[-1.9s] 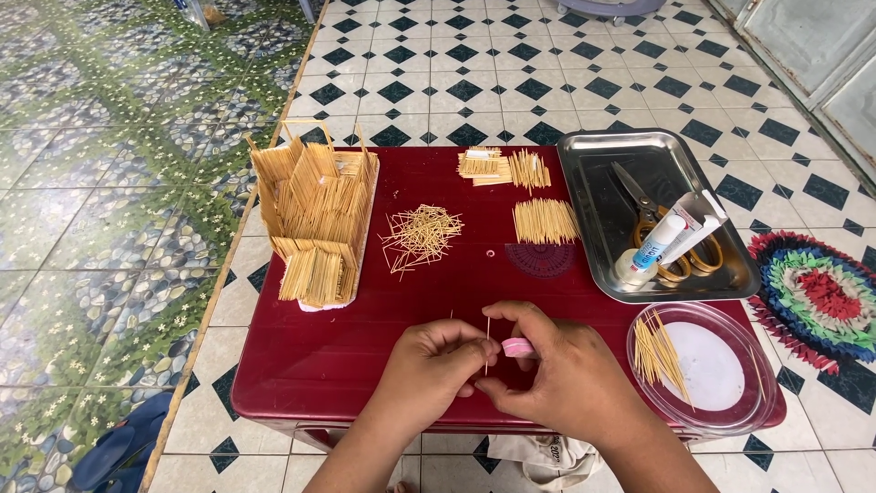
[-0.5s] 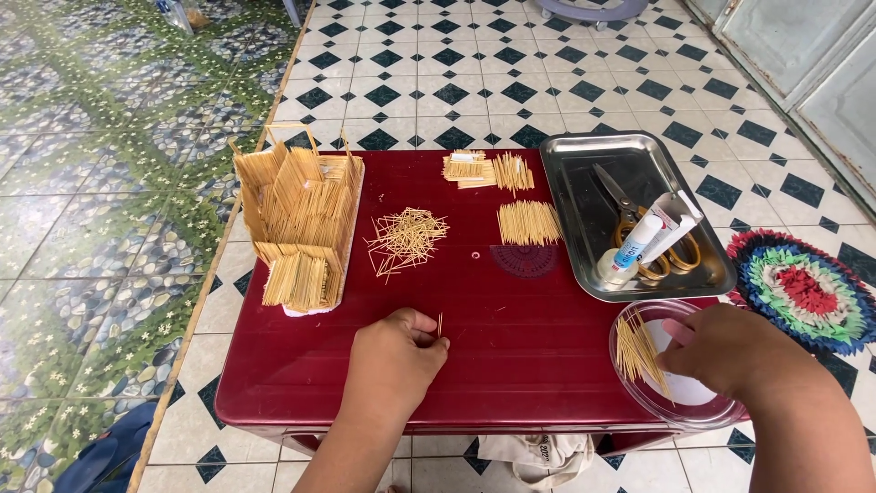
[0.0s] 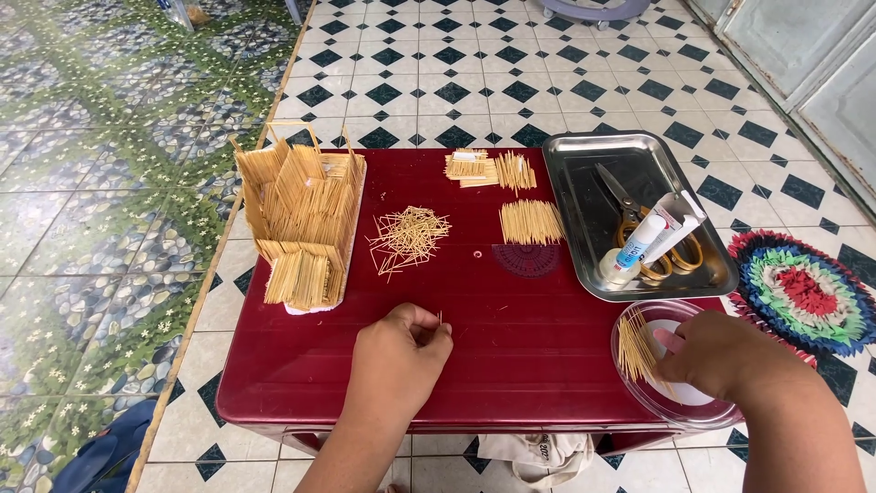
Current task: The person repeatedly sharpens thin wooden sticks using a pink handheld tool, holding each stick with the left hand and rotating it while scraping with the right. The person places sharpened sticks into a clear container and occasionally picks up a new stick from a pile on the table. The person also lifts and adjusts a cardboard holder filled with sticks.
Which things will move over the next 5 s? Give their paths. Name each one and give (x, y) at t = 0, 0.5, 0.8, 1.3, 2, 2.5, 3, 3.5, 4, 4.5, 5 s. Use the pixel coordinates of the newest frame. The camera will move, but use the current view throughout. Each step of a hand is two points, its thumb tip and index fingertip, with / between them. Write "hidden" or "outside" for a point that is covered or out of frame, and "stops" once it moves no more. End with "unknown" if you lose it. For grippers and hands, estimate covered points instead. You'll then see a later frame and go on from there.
pink handheld tool: (667, 338) (667, 335) (673, 326) (524, 323) (484, 340) (510, 301) (511, 304) (507, 314) (502, 319) (521, 297) (508, 333)
thin wooden toothpick: (441, 323) (440, 320) (440, 348) hidden hidden hidden hidden hidden hidden hidden hidden
thin wooden toothpick: hidden hidden hidden (494, 318) (481, 319) (478, 322) (476, 324) (473, 325) (472, 326) (472, 323) (474, 331)
left hand: (445, 329)/(442, 332) (443, 322)/(442, 331) (439, 319)/(443, 328) (494, 356)/(497, 338) (485, 340)/(484, 340) (477, 346)/(480, 342) (475, 347)/(476, 345) (478, 350)/(469, 347) (474, 346)/(469, 348) (471, 344)/(478, 346) (475, 342)/(486, 344)
right hand: (651, 366)/(682, 371) (652, 360)/(680, 363) (658, 348)/(686, 360) (489, 333)/(504, 348) (491, 345)/(500, 371) (505, 307)/(511, 332) (506, 312)/(509, 333) (503, 319)/(502, 337) (499, 326)/(497, 338) (516, 303)/(517, 311) (476, 381)/(475, 298)

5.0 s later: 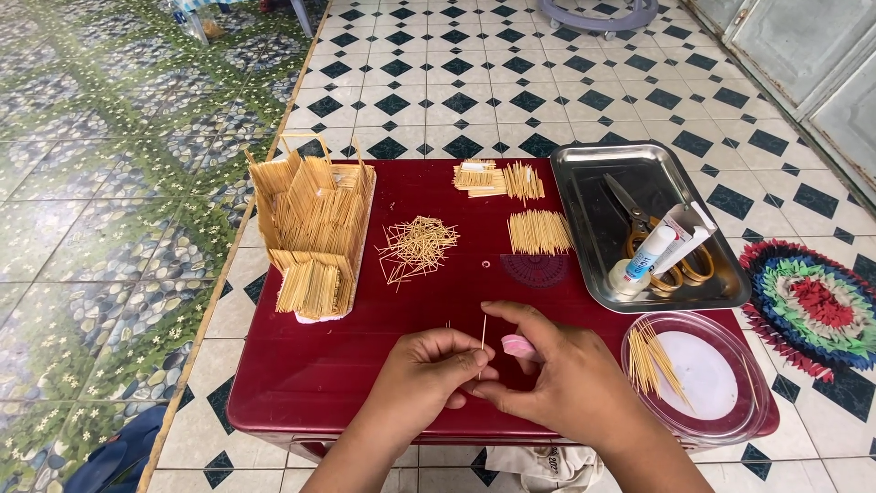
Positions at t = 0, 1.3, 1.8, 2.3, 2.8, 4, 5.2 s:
pink handheld tool: (517, 345) (520, 322) (496, 342) (515, 309) (509, 321) (521, 351) (516, 354)
right hand: (486, 393)/(485, 309) (513, 328)/(515, 342) (503, 349)/(496, 360) (512, 315)/(521, 345) (507, 324)/(521, 353) (485, 398)/(483, 313) (483, 394)/(483, 321)

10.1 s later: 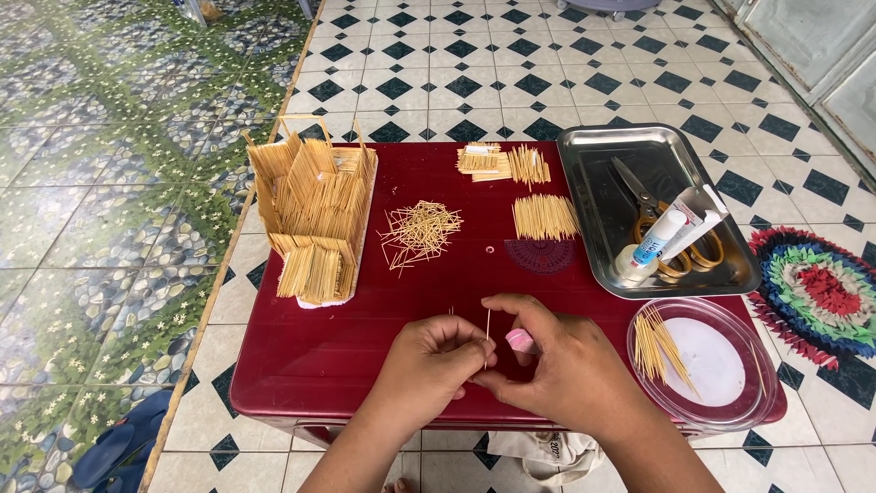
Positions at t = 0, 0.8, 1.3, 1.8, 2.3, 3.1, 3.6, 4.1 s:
pink handheld tool: (520, 340) (575, 267) (521, 219) (528, 245) (530, 262) (505, 280) (512, 305) (538, 346)
thin wooden toothpick: (487, 338) (544, 252) (529, 243) (513, 233) (496, 223) hidden hidden hidden
clear plastic protractor: (539, 255) (539, 255) (539, 255) (539, 255) (539, 255) (527, 253) (535, 257) (564, 291)
left hand: (487, 346)/(495, 352) (467, 323)/(471, 314) (456, 319)/(463, 311) (460, 321)/(465, 313) (463, 324)/(469, 315) stops
right hand: (492, 383)/(489, 304) (562, 265)/(573, 271) (516, 217)/(547, 237) (526, 245)/(547, 260) (525, 270)/(520, 239) (508, 286)/(507, 263) (514, 303)/(512, 259) (540, 342)/(543, 304)

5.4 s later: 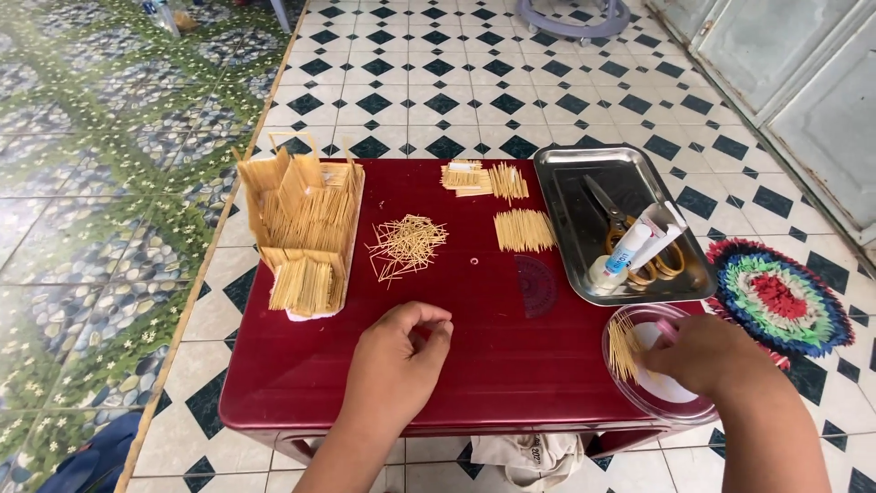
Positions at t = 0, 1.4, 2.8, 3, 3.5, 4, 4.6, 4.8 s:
pink handheld tool: (667, 330) (646, 296) (490, 340) (508, 308) (508, 315) (509, 313) (504, 325) (487, 341)
left hand: (444, 332)/(453, 322) (458, 331)/(466, 324) (487, 359)/(487, 357) stops
right hand: (636, 357)/(666, 371) (617, 310)/(627, 332) (493, 351)/(493, 374) (508, 318)/(497, 335) (500, 321)/(513, 349) (503, 321)/(503, 343) (503, 336)/(505, 361) (485, 353)/(485, 373)

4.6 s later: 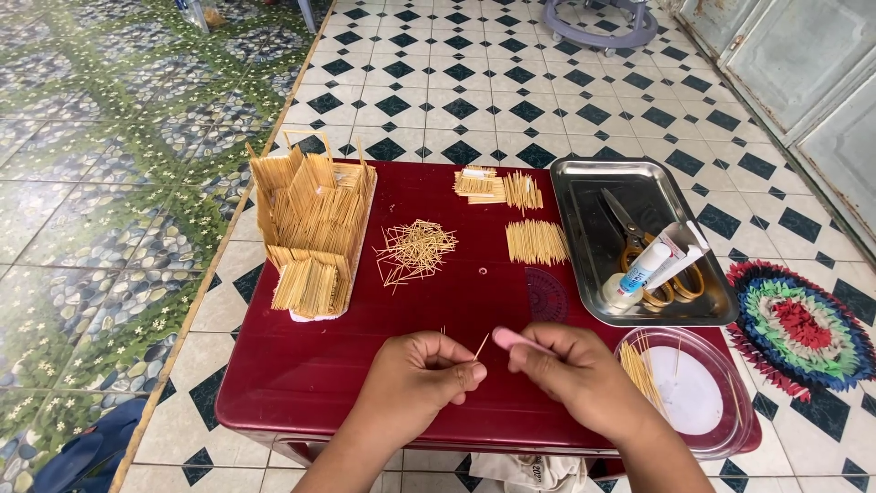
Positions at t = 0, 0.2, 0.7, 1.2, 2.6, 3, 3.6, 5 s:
pink handheld tool: (513, 340) (494, 355) (510, 330) (490, 354) (508, 336) (513, 331) (512, 338) (519, 356)
thin wooden toothpick: (479, 349) (488, 347) (484, 348) (457, 339) (479, 364) (482, 368) (486, 357) (481, 358)
left hand: (485, 370)/(480, 369) (488, 372)/(487, 371) (480, 363)/(484, 371) (472, 354)/(473, 366) (478, 365)/(492, 373) (484, 371)/(492, 379) (488, 374)/(487, 376) (487, 356)/(487, 364)
right hand: (511, 350)/(512, 377) (492, 367)/(491, 388) (504, 341)/(524, 372) (492, 365)/(472, 373) (509, 342)/(514, 373) (510, 337)/(517, 370) (513, 344)/(518, 375) (482, 401)/(479, 323)

